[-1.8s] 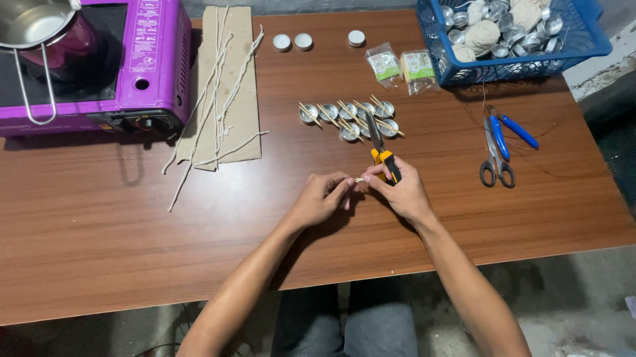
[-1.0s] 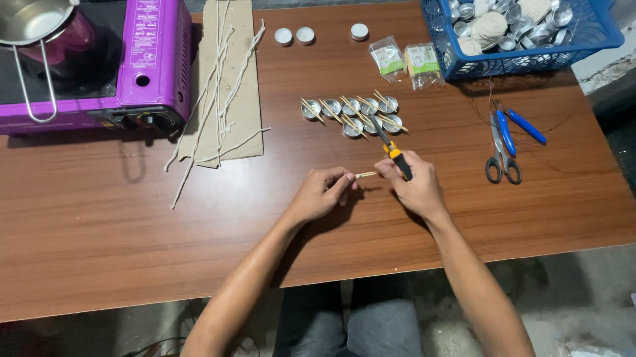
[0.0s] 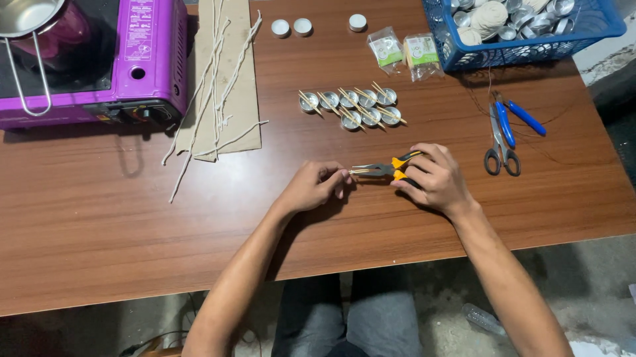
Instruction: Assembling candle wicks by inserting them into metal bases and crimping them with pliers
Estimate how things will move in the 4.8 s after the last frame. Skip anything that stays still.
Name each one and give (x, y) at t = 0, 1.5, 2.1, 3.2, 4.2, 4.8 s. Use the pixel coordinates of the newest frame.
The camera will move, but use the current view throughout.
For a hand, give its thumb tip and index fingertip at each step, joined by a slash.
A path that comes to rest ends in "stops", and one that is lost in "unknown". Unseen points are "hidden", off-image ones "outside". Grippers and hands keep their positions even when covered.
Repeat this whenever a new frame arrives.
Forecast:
right hand: (392, 181)/(411, 178) (395, 182)/(413, 180) (396, 184)/(418, 177) (397, 182)/(406, 161) stops

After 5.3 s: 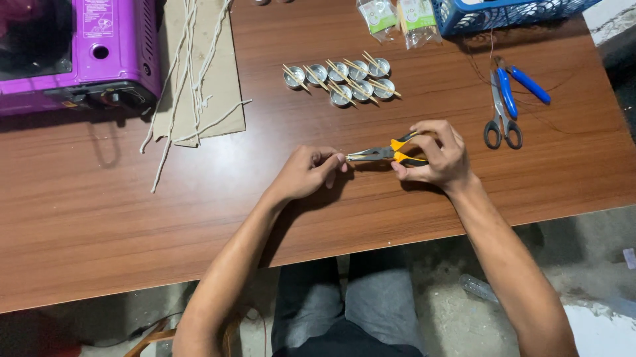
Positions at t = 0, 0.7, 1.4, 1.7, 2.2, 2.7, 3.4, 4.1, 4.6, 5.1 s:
yellow-handled needle-nose pliers: (395, 152) (405, 140) (454, 104) (457, 98) (445, 93) (452, 94) stops
toothpick holder with wick: (354, 158) (349, 147) (341, 137) stops
toothpick holder with wick: (385, 88) (385, 88) (385, 88) (385, 88) (385, 88) (385, 88) (397, 83) (389, 82) (378, 86) (383, 87)
left hand: (343, 159)/(345, 175) (335, 149)/(342, 164) (326, 139)/(330, 154) stops
right hand: (393, 162)/(410, 141) (400, 149)/(424, 152) (446, 111)/(459, 125) (448, 106)/(462, 118) (436, 102)/(451, 102) (390, 104)/(408, 92) (417, 92)/(420, 88) (406, 92)/(408, 91) (399, 96)/(401, 94) (399, 95)/(401, 92)

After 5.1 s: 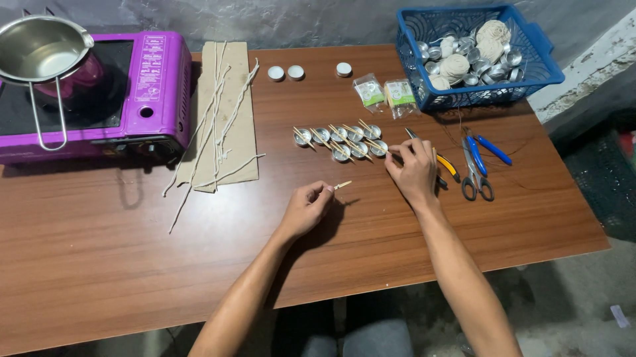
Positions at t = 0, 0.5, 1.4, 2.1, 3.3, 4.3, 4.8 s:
toothpick holder with wick: (342, 185) (343, 186) (344, 187) (350, 189) (350, 188) (310, 164) (333, 180)
left hand: (331, 187)/(335, 198) (334, 189)/(337, 201) (326, 186)/(331, 198) (337, 188)/(328, 204) (337, 187)/(331, 203) (294, 167)/(297, 184) (322, 182)/(316, 194)
right hand: (391, 155)/(393, 152) (355, 186)/(351, 179) (354, 188)/(353, 181) (475, 73)/(485, 76) (469, 69)/(475, 79) (353, 187)/(351, 185) (343, 186)/(341, 176)

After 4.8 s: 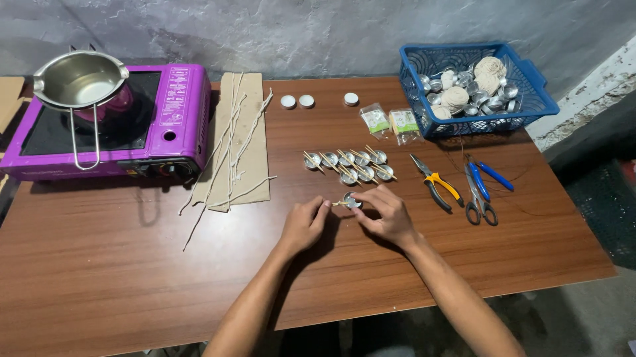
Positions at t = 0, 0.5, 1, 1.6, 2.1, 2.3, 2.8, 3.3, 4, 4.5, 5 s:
toothpick holder with wick: (341, 203) (349, 199) (351, 199) (351, 199) (334, 190) (330, 187) (330, 188) (331, 183) (333, 181) (329, 175) (329, 175)
aluminium tealight cup: (353, 200) (352, 200) (353, 200) (352, 200) (336, 192) (332, 189) (332, 188) (333, 185) (334, 182) (330, 176) (330, 176)
left hand: (330, 205)/(324, 216) (328, 201)/(324, 213) (328, 200)/(326, 210) (286, 182)/(295, 190) (275, 179)/(282, 185) stops
right hand: (350, 208)/(349, 199) (362, 201)/(359, 198) (365, 202)/(365, 200) (352, 212)/(360, 194) (332, 202)/(344, 190) (324, 198)/(341, 188) (322, 217)/(333, 205) (322, 215)/(328, 198) (327, 213)/(335, 197) (325, 212)/(333, 191) (324, 212)/(333, 192)

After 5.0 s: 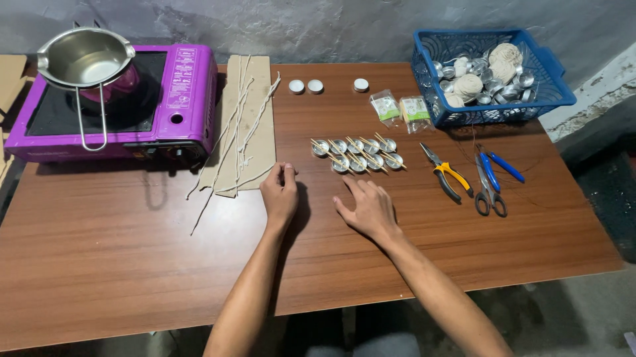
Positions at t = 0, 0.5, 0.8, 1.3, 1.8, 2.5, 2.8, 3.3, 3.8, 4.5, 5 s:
black-handled scissors: (486, 189) (486, 189) (486, 189) (486, 189) (491, 193) (496, 228) (465, 239) (370, 228) (364, 224) stops
length of white wick string: (246, 181) (246, 181) (246, 181) (246, 181) (243, 184) (272, 168) (313, 179) (326, 189) (331, 196) stops
left hand: (288, 167)/(295, 174) (287, 166)/(295, 174) (291, 169)/(298, 177) (295, 171)/(300, 179) (285, 174)/(286, 169) (269, 179)/(269, 175) (312, 186)/(313, 183) (330, 192)/(329, 193) (335, 197)/(335, 197) stops
right hand: (335, 200)/(343, 180) (346, 207)/(361, 204) (371, 217)/(387, 219) (465, 204)/(473, 211) (489, 207)/(502, 208) (505, 249)/(508, 249) (467, 274)/(449, 254) (362, 243)/(370, 251) (356, 236)/(363, 245) stops

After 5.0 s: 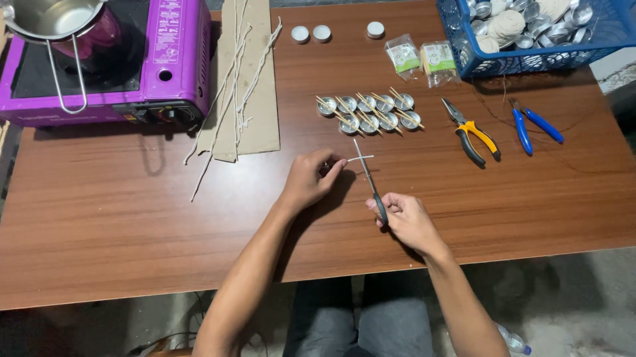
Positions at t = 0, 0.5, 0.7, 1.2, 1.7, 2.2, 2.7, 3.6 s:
black-handled scissors: (375, 190) (376, 191) (377, 192) (378, 190) (378, 189) (415, 194) (513, 186) (509, 183)
length of white wick string: (342, 163) (348, 166) (349, 168) (350, 168) (352, 166) (302, 133) (272, 115) (269, 124)
left hand: (344, 164)/(340, 162) (350, 169)/(345, 169) (350, 171)/(348, 169) (351, 171)/(349, 170) (350, 171)/(347, 169) (300, 142)/(302, 134) (265, 128)/(266, 129) (283, 140)/(275, 148)
right hand: (369, 204)/(375, 216) (370, 202)/(375, 220) (372, 203)/(376, 221) (373, 198)/(377, 220) (374, 201)/(376, 219) (408, 215)/(412, 215) (504, 198)/(518, 205) (418, 177)/(419, 176)

